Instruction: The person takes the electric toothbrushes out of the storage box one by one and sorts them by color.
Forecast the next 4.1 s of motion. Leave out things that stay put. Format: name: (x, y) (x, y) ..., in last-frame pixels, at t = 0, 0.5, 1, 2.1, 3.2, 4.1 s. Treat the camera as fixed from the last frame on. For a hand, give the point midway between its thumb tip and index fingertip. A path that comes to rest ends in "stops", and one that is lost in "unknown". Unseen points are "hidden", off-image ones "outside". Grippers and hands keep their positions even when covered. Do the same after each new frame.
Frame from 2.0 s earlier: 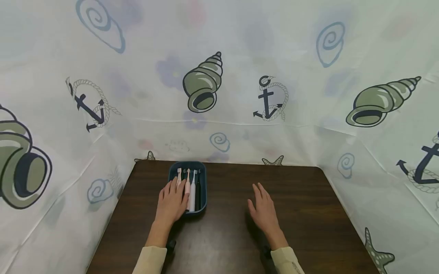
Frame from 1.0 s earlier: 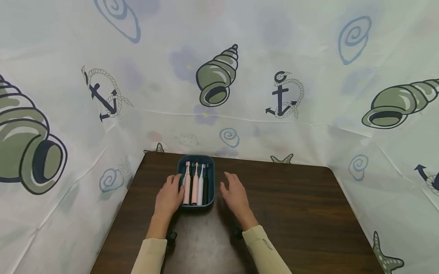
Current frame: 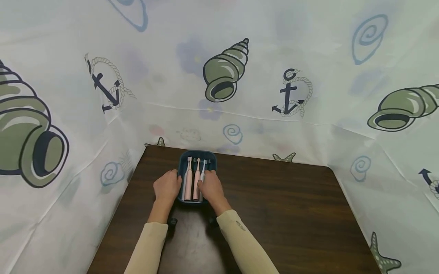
pink electric toothbrush: (197, 182) (197, 177) (197, 177) (196, 176) (196, 176) (201, 167)

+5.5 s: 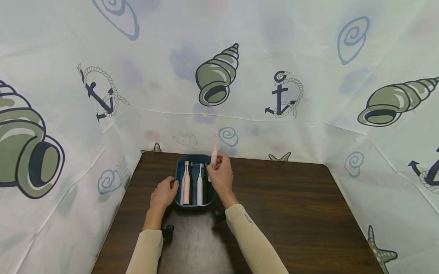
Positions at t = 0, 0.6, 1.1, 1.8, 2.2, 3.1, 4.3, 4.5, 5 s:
pink electric toothbrush: (214, 158) (224, 157) (230, 156) (232, 159) stops
right hand: (208, 160) (218, 157) (224, 157) (226, 161) (227, 162) (227, 164) (228, 164) (230, 164) (231, 161)

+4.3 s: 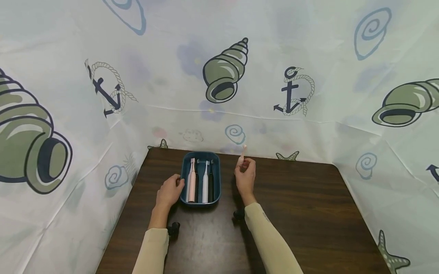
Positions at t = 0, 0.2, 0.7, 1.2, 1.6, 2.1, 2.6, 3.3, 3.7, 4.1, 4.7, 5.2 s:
right hand: (235, 162) (236, 162) (237, 159) (232, 159) (229, 158) (221, 159) (211, 161) (201, 166) (196, 170) (193, 174) (190, 178) (188, 179)

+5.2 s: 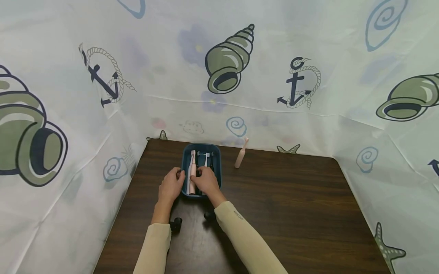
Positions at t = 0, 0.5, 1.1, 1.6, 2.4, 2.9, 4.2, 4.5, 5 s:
pink electric toothbrush: (193, 174) (193, 175) (191, 174) (192, 174) (195, 172) (198, 169) (208, 162) (212, 161) (223, 159)
right hand: (189, 172) (188, 176) (185, 178) (188, 175) (190, 174) (193, 170) (202, 163) (207, 162) (217, 160)

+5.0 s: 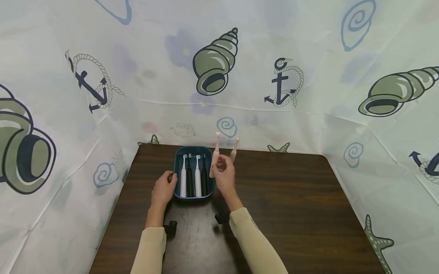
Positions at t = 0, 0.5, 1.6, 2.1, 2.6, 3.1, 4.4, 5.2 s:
pink electric toothbrush: (215, 159) (222, 159) (231, 161) stops
right hand: (209, 160) (216, 160) (225, 164) (226, 166) (226, 166) (227, 169) (237, 161) (227, 160)

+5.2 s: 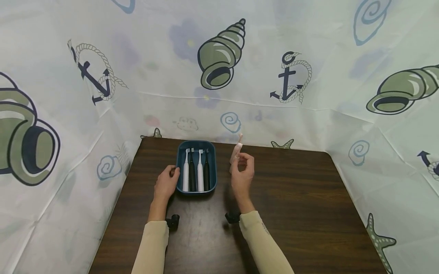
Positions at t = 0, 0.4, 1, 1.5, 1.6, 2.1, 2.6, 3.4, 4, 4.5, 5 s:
right hand: (231, 156) (221, 157) (206, 158) (198, 162) (197, 162) (194, 165) (191, 168) (192, 171) stops

